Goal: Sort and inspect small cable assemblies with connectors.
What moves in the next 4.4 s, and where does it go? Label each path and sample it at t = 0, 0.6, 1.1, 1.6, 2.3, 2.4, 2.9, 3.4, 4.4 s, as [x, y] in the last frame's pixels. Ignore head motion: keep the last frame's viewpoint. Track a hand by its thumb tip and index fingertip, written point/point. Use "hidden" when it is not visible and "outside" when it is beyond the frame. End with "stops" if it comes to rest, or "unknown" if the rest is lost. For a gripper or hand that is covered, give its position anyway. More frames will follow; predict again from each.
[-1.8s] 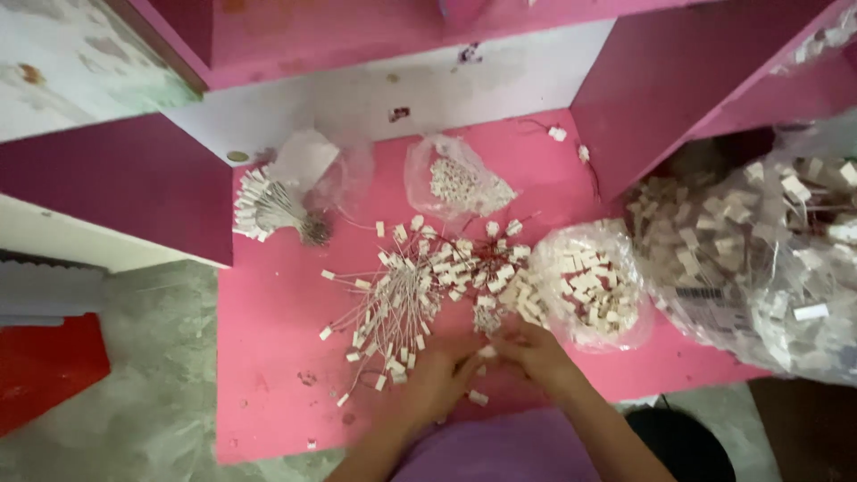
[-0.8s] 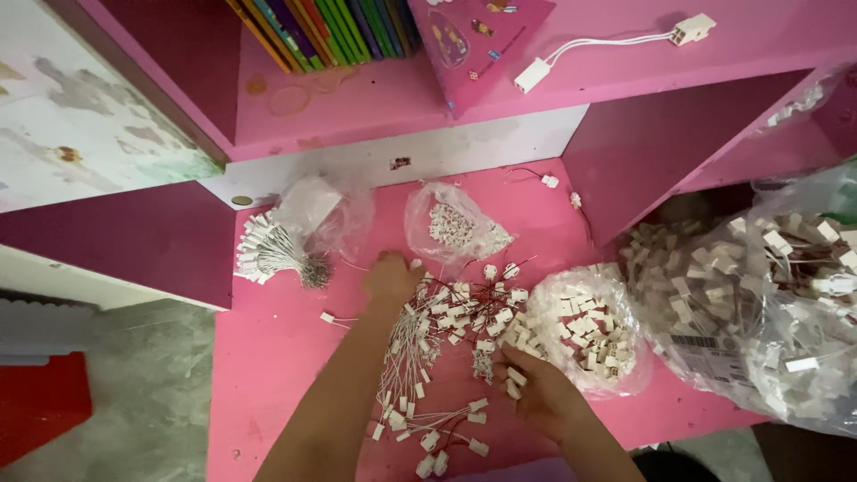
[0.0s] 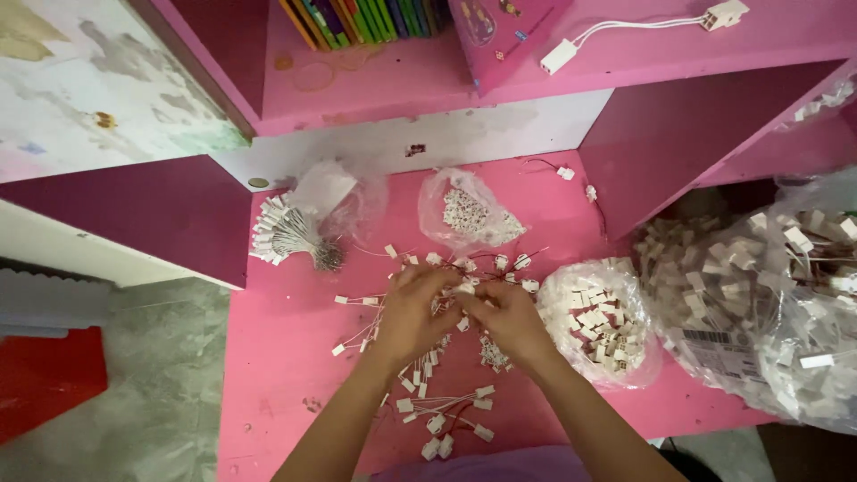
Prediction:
red-wired cable with white connector: [465, 288] [455, 318] [466, 341] [454, 366] [476, 394] [476, 392] [478, 378] [469, 382] [477, 381]
white-wired cable with white connector: hidden hidden hidden hidden [455, 417] [455, 417] [447, 413] [439, 409] hidden
left hand: [458, 312]/[458, 281] [440, 294]/[454, 313] [458, 333]/[467, 325] [445, 316]/[461, 319] [477, 362]/[492, 385] [478, 364]/[490, 390] [486, 366]/[491, 389] [469, 372]/[481, 384] [477, 370]/[488, 381]
right hand: [460, 297]/[466, 312] [468, 335]/[464, 307] [472, 351]/[471, 360] [460, 396]/[469, 406] [509, 345]/[496, 350] [507, 348]/[490, 349] [501, 341]/[489, 344] [514, 356]/[492, 334] [505, 375]/[492, 366]

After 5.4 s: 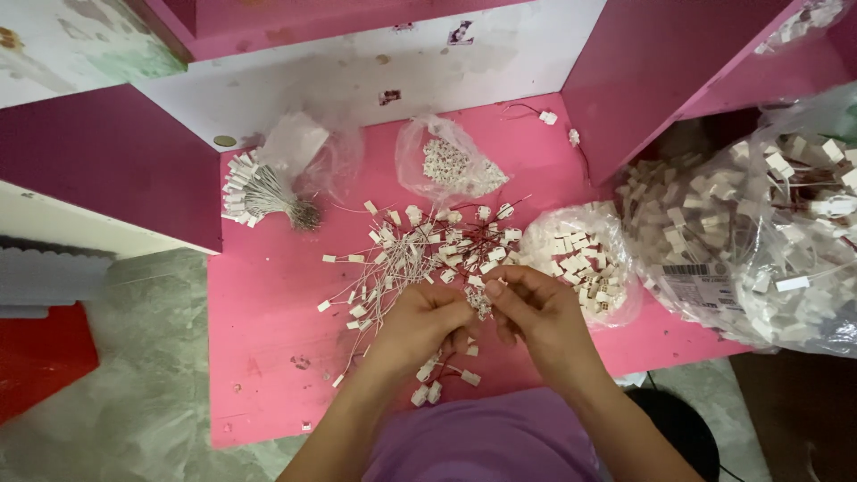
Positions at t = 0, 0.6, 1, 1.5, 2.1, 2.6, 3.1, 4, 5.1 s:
red-wired cable with white connector: [466, 328] [472, 326] [476, 321] [506, 336] [482, 341] [477, 338] [477, 331] [475, 319] [430, 372]
left hand: [468, 312]/[473, 332] [477, 312]/[486, 324] [474, 303]/[473, 323] [467, 306]/[464, 302] [490, 315]/[485, 307] [479, 292]/[489, 292] [484, 303]/[491, 287] [449, 315]/[457, 306] [403, 293]/[412, 289]
right hand: [493, 286]/[485, 285] [498, 289]/[490, 280] [485, 294]/[478, 289] [524, 303]/[517, 310] [505, 306]/[496, 311] [505, 297]/[494, 302] [502, 296]/[488, 302] [489, 309]/[485, 309] [416, 339]/[412, 347]

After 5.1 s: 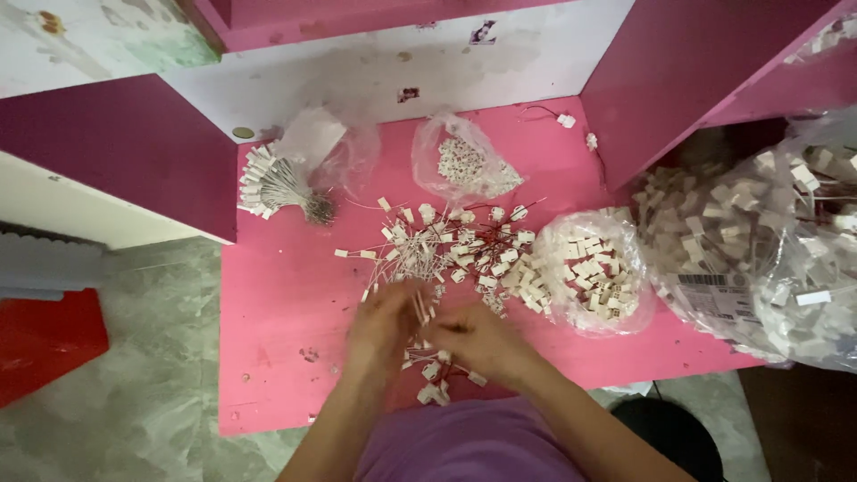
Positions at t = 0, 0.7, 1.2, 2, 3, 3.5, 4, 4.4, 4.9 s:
red-wired cable with white connector: [439, 368] [492, 358] [489, 356] [510, 329] hidden hidden hidden hidden hidden
white-wired cable with white connector: [422, 315] [444, 349] [442, 344] [476, 322] [477, 327] [484, 313] [510, 338] [496, 340] [474, 317]
left hand: [416, 288]/[424, 285] [470, 313]/[484, 320] [469, 311]/[483, 328] [466, 323]/[474, 340] [474, 324]/[480, 339] [486, 306]/[486, 324] [479, 295]/[475, 290] [469, 297]/[466, 290] [474, 298]/[481, 291]
right hand: [427, 335]/[422, 342] [502, 286]/[488, 301] [497, 291]/[480, 304] [506, 278]/[490, 293] [485, 293]/[481, 304] [506, 285]/[489, 292] [553, 306]/[547, 313] [529, 308]/[527, 321] [492, 295]/[483, 304]

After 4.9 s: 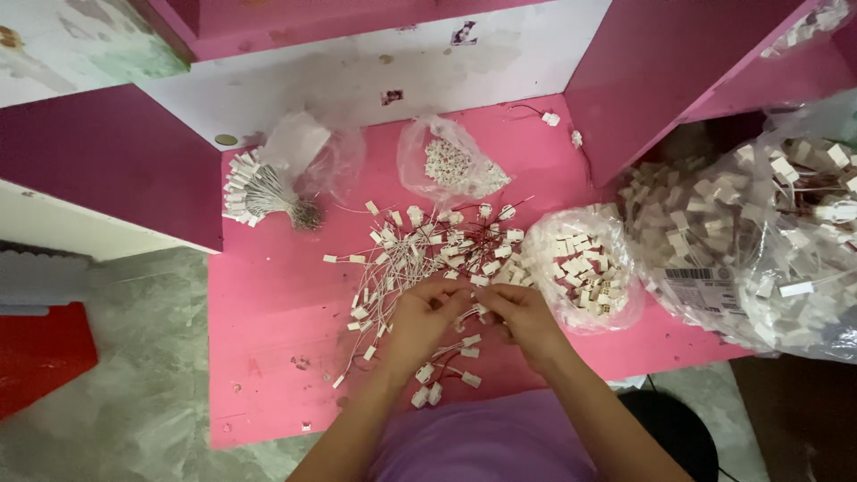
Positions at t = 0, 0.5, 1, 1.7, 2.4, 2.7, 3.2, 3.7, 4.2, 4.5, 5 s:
white-wired cable with white connector: [466, 316] [487, 313] [491, 313] [500, 305] [498, 310] [475, 311] [441, 349] stops
red-wired cable with white connector: hidden hidden hidden hidden hidden hidden hidden hidden [420, 249] [436, 292] [441, 298]
white-wired cable with white connector: hidden hidden hidden hidden hidden hidden hidden [383, 224] [397, 236] [384, 240] hidden
left hand: [466, 297]/[472, 291] [479, 305]/[481, 291] [472, 297]/[475, 288] [483, 308]/[484, 290] [484, 310]/[485, 291] [478, 318]/[479, 305] [382, 215]/[379, 208] [378, 223]/[380, 214] [389, 241]/[391, 240] [401, 246]/[407, 246] [369, 259]/[417, 272]
right hand: [483, 294]/[475, 303] [496, 296]/[484, 307] [490, 298]/[481, 314] [503, 288]/[501, 293] [500, 290]/[503, 298] [492, 307]/[493, 311] [488, 334]/[490, 345] [492, 337]/[497, 344] [451, 289]/[445, 245] [448, 308]/[441, 310] [464, 294]/[470, 262]

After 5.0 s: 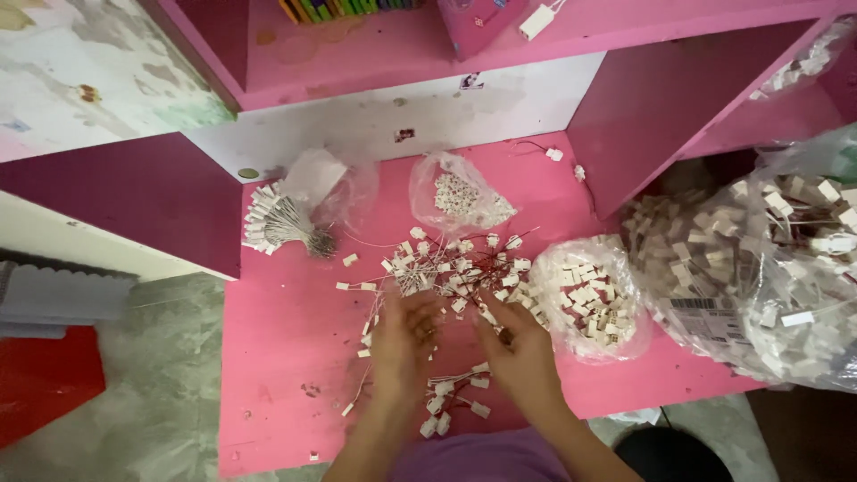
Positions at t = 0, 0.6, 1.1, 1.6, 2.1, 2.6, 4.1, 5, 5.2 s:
red-wired cable with white connector: [453, 324] [458, 332] [465, 366] [463, 369] [467, 359] [461, 358] [460, 369] [472, 353] [475, 350]
left hand: [384, 285]/[430, 298] [442, 286]/[455, 283] [476, 322]/[489, 331] [473, 324]/[484, 337] [477, 328]/[484, 342] [467, 330]/[472, 343] [475, 343]/[479, 353] [483, 343]/[479, 356] [483, 336]/[486, 347]
right hand: [476, 320]/[481, 289] [460, 357]/[461, 322] [501, 303]/[492, 309] [495, 316]/[490, 320] [494, 313]/[489, 322] [510, 324]/[493, 305] [521, 329]/[501, 319] [507, 330]/[489, 325] [509, 327]/[491, 320]

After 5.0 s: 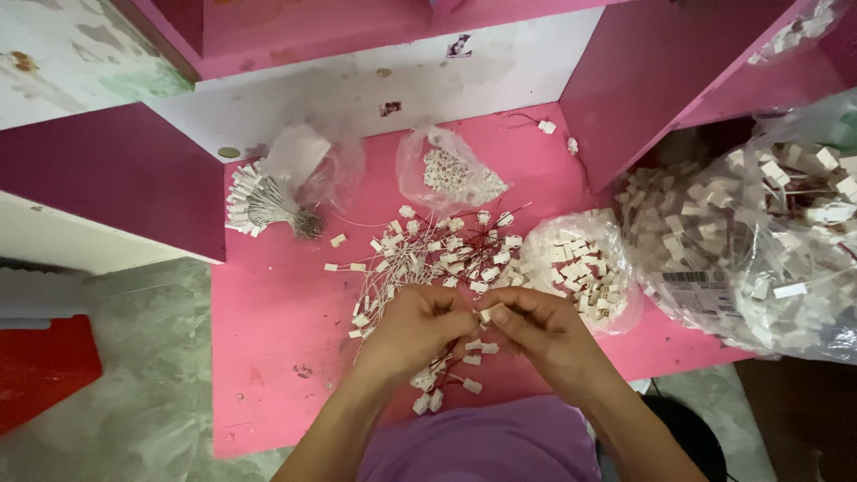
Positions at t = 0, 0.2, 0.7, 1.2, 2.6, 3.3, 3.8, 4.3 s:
red-wired cable with white connector: [461, 335] [463, 332] [469, 330] [479, 323] [486, 331] [493, 321] stops
left hand: [471, 325]/[468, 338] [472, 317]/[475, 328] [477, 318]/[463, 328] [485, 312]/[478, 322] [487, 321]/[489, 303] stops
right hand: [496, 311]/[478, 306] [498, 307]/[480, 301] [489, 313]/[473, 306] [505, 308]/[488, 300] [503, 314]/[489, 316] [513, 300]/[508, 306] [508, 299]/[509, 309] [506, 298]/[506, 311]

